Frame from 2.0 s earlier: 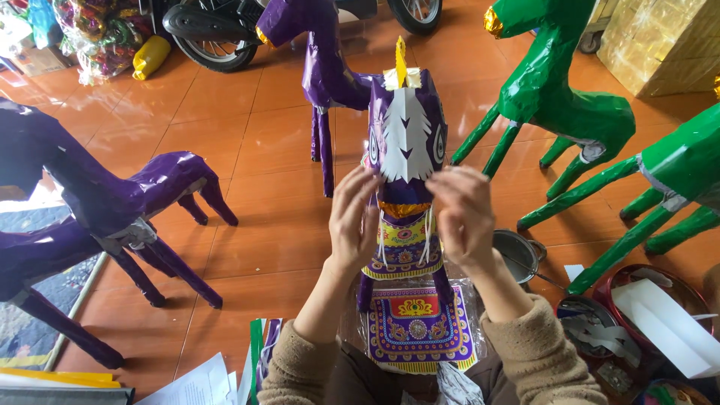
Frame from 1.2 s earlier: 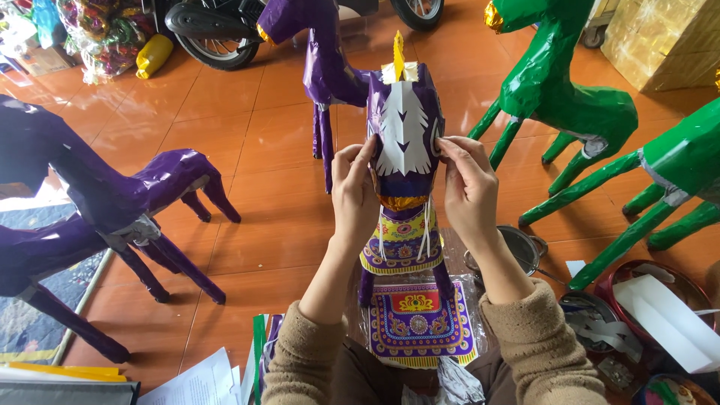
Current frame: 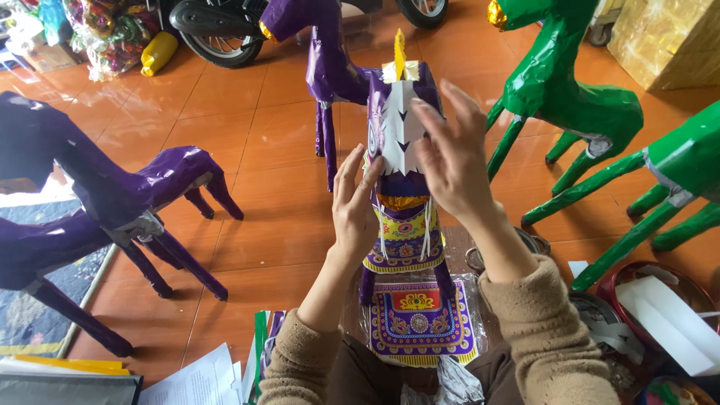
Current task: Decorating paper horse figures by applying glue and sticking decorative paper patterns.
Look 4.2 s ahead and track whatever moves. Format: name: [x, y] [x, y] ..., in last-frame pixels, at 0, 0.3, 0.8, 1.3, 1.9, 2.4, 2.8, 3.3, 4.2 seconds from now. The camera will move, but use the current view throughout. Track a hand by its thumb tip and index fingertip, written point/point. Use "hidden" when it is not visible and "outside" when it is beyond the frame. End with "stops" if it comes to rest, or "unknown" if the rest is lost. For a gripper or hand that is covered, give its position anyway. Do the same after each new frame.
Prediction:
left hand: [357, 187]/[381, 160] [352, 193]/[374, 170] [355, 201]/[370, 185] [391, 310]/[398, 303] [452, 336]/[457, 333] [451, 344]/[456, 340] [454, 347]/[459, 343] [449, 345]/[454, 342] outside
right hand: [420, 137]/[414, 101] [437, 152]/[393, 127] [489, 225]/[478, 210] outside outside outside outside outside outside

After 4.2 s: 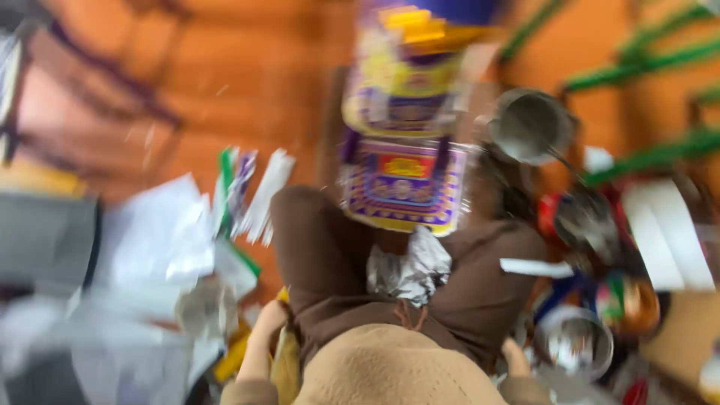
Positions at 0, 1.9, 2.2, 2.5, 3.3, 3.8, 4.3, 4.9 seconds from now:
decorated purple paper horse: [411, 68] [411, 68] [411, 68] [411, 68] [411, 68] [429, 23] [424, 30] [408, 28]
left hand: [286, 322]/[287, 321] [263, 265]/[268, 264] [276, 204]/[279, 201] [298, 169]/[297, 179] [302, 164]/[299, 176] [305, 164]/[305, 175] stops

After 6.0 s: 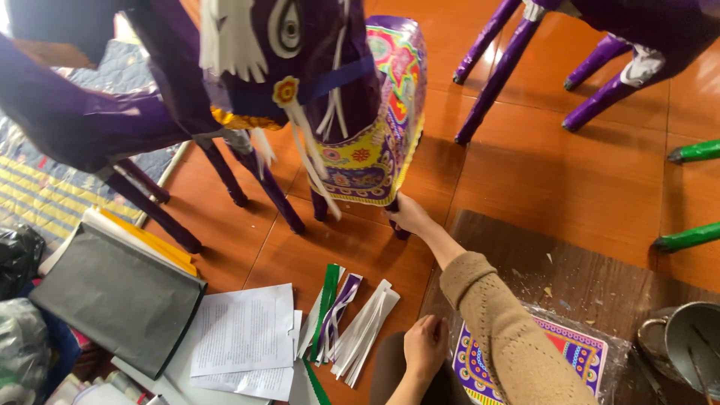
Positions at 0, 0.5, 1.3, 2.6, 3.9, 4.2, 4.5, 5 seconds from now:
plain purple paper horse: [630, 23] [630, 23] outside [605, 251] [632, 255] [632, 255] [654, 259] [649, 251]
wooden glue stick: [707, 392] [707, 392] [707, 392] [707, 392] [681, 376] [676, 378] outside outside
left hand: [444, 321]/[436, 336] [460, 282]/[459, 292] [473, 282]/[467, 292] [476, 333]/[464, 320] [466, 354]/[463, 340] [450, 342]/[449, 340] [492, 347]/[484, 304] [494, 338]/[488, 321]
right hand: [382, 213]/[384, 196] [463, 158]/[471, 159] [543, 65]/[549, 70] [622, 356]/[666, 344] outside/[705, 403] outside/[691, 404] outside outside

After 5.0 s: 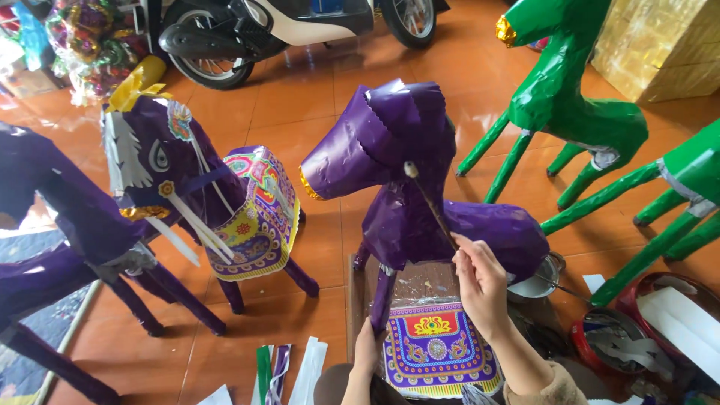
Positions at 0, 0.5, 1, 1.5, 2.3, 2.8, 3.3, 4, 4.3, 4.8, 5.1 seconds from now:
wooden glue stick: [432, 206] [422, 204] [441, 230] [466, 270] [478, 272] [466, 270] [541, 265] [553, 281] [527, 306] [453, 325] [466, 356]
left hand: [387, 330]/[380, 320] [385, 330]/[379, 321] [393, 331]/[376, 311] [392, 326]/[382, 318] [394, 329]/[382, 321] [395, 328]/[383, 320] [395, 326]/[382, 322] [379, 339]/[374, 343] [413, 360]/[413, 337] [416, 376]/[412, 356] [416, 377]/[411, 359]
right hand: [459, 255]/[452, 236] [447, 247]/[448, 233] [464, 270]/[454, 266] [474, 307]/[466, 297] [466, 303]/[471, 297] [462, 307]/[457, 306] [542, 307]/[533, 297] [547, 310]/[549, 304] [546, 326]/[543, 319] [477, 333]/[468, 332] [490, 350]/[483, 353]

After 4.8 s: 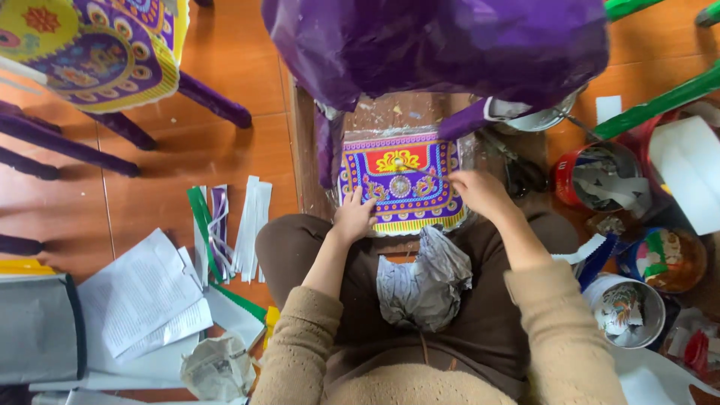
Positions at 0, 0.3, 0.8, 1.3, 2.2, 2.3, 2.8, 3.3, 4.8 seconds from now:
wooden glue stick: [425, 170] [434, 200] [439, 200] [545, 159] [569, 129] stops
silver paper cutout: [613, 186] [613, 186] [613, 186] [613, 186] [613, 178] [616, 180] [604, 177] [572, 175] [401, 187]
left hand: [377, 220]/[374, 199] [377, 221]/[373, 202] [376, 219]/[373, 204] [380, 213]/[379, 198] [388, 208]/[383, 198] [387, 208]/[383, 199] [388, 210]/[384, 201] [414, 214]/[415, 202] [386, 155]/[383, 143]
right hand: [454, 186]/[443, 182] [465, 202]/[456, 203] [472, 198]/[466, 197] [566, 190]/[565, 181] [609, 179]/[631, 186] [612, 182]/[646, 180] [606, 183]/[609, 202] [583, 217]/[592, 195] [417, 214]/[418, 210]

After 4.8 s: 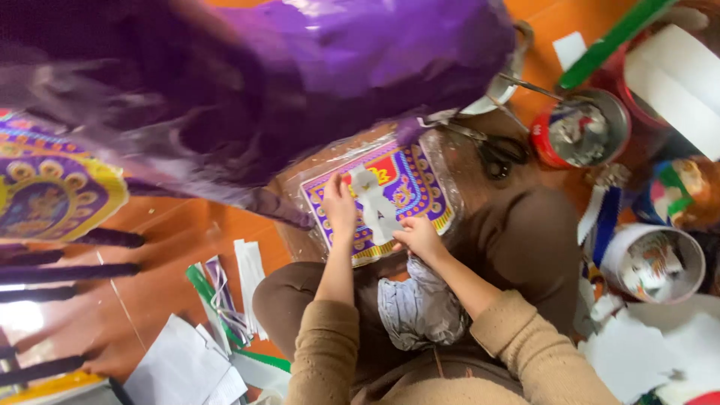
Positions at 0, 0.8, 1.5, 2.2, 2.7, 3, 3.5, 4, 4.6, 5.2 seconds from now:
silver paper cutout: [374, 206] [387, 208] [379, 196] [380, 193] [369, 201] [383, 233] [377, 225] [372, 217] [377, 195] [371, 214]
purple patterned saddle paper: [382, 200] [382, 200] [379, 202] [379, 202] [367, 217] [368, 249] [380, 231] [378, 222] [384, 208] [373, 222]
left hand: [344, 184]/[338, 173] [386, 197]/[376, 173] [307, 277]/[311, 263] [301, 261]/[305, 250] [313, 258]/[315, 247] [369, 240]/[322, 197] [338, 194]/[330, 182] [350, 205]/[317, 190] [342, 201]/[325, 193] [327, 186]/[332, 184]
right hand: [392, 234]/[394, 227] [389, 243]/[390, 239] [366, 257]/[363, 252] [366, 247]/[377, 246] [366, 258]/[365, 260] [357, 329]/[356, 319] [396, 282]/[389, 270] [388, 267]/[387, 267] [376, 253]/[379, 250] [378, 300]/[375, 305]

